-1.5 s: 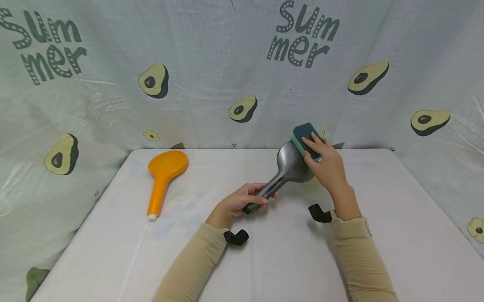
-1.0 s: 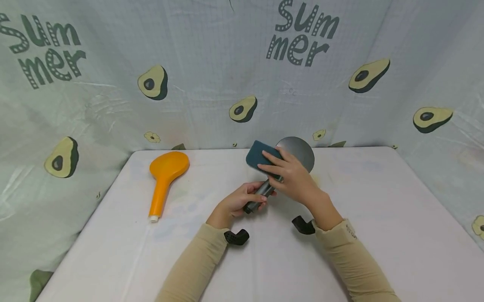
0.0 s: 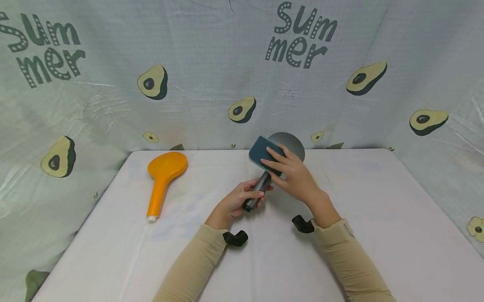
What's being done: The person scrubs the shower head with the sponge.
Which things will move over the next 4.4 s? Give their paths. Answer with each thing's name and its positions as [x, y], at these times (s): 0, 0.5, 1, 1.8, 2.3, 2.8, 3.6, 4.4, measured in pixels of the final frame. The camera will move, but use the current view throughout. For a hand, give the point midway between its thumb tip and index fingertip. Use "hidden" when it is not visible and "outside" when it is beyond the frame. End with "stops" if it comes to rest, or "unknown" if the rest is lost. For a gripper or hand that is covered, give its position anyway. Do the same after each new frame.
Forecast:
gray shower head: [272, 171] [265, 164] [263, 162] [262, 161] [263, 162] [263, 163] [259, 162] [254, 168]
teal sponge: [268, 156] [281, 147] [286, 146] [291, 144] [279, 150] [277, 151] [274, 148] [268, 154]
left hand: [264, 187] [259, 182] [257, 179] [255, 174] [256, 173] [256, 173] [251, 168] [247, 168]
right hand: [264, 166] [274, 158] [280, 156] [286, 153] [277, 160] [274, 162] [273, 161] [268, 167]

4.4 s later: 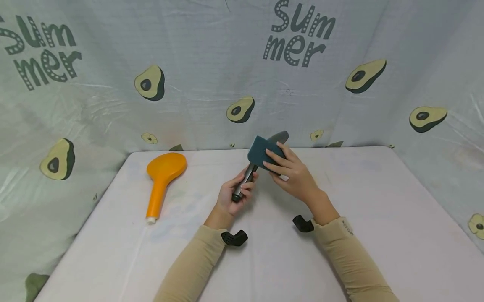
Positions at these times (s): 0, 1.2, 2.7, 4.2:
gray shower head: [253, 168] [266, 160] [269, 163] [260, 159]
teal sponge: [266, 154] [307, 135] [313, 135] [291, 139]
right hand: [267, 167] [305, 145] [317, 136] [286, 152]

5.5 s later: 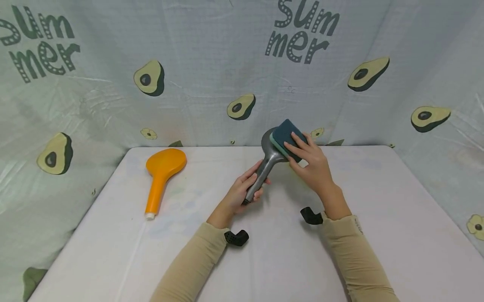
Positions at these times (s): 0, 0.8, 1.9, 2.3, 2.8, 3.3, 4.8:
gray shower head: [269, 162] [277, 169] [278, 165] [282, 164] [275, 163] [273, 161] [246, 155]
teal sponge: [288, 140] [279, 142] [282, 142] [308, 135] [286, 138] [291, 138] hidden
left hand: [257, 166] [269, 177] [268, 176] [270, 177] [266, 170] [263, 169] [245, 164]
right hand: [285, 150] [275, 157] [281, 154] [304, 139] [282, 152] [285, 150] unknown

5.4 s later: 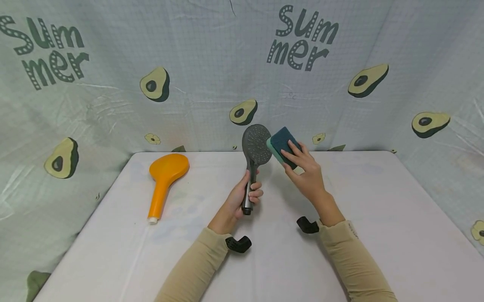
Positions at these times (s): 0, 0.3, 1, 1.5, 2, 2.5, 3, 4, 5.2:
gray shower head: [253, 164] [256, 167] [267, 174] [269, 176] [268, 176] [262, 172] [259, 173] stops
teal sponge: [284, 148] [283, 148] [292, 147] [279, 152] [291, 148] [286, 150] [284, 154] [285, 152] [271, 159]
left hand: [250, 169] [254, 172] [265, 180] [268, 182] [267, 180] [260, 176] [257, 177] stops
right hand: [280, 158] [279, 159] [285, 154] [274, 162] [283, 157] [278, 160] [277, 163] [278, 163] [268, 170]

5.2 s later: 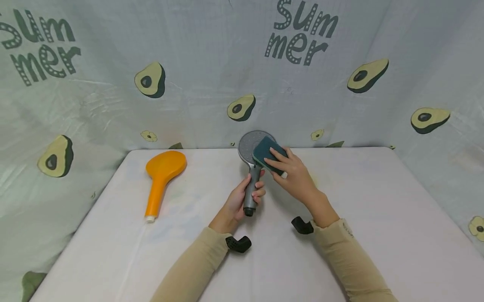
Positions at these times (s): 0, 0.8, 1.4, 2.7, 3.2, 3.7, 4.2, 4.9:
gray shower head: [255, 169] [255, 169] [254, 168] [265, 175] stops
teal sponge: [270, 155] [284, 149] [279, 150] [288, 146] [284, 142] [279, 138] [278, 139] [273, 137]
left hand: [253, 172] [254, 172] [255, 171] [264, 180] stops
right hand: [267, 166] [276, 159] [273, 161] [280, 154] [276, 150] [271, 147] [269, 147] [265, 145]

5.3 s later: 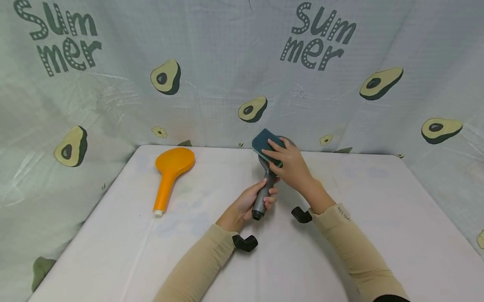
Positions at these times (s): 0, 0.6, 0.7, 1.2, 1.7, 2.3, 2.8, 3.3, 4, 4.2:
gray shower head: [270, 176] [270, 176] [270, 175] [269, 174] [273, 175] [266, 171] [272, 173] [267, 173] [262, 168] [260, 168]
teal sponge: [268, 147] [271, 145] [268, 149] [280, 145] [287, 135] [273, 155] [296, 139] [268, 151] [278, 149] [272, 154]
left hand: [271, 178] [270, 177] [268, 176] [269, 175] [274, 180] [264, 174] [270, 177] [267, 176] [260, 171] [259, 169]
right hand: [264, 155] [266, 154] [262, 159] [277, 154] [279, 142] [269, 164] [290, 146] [265, 160] [272, 159] [270, 163]

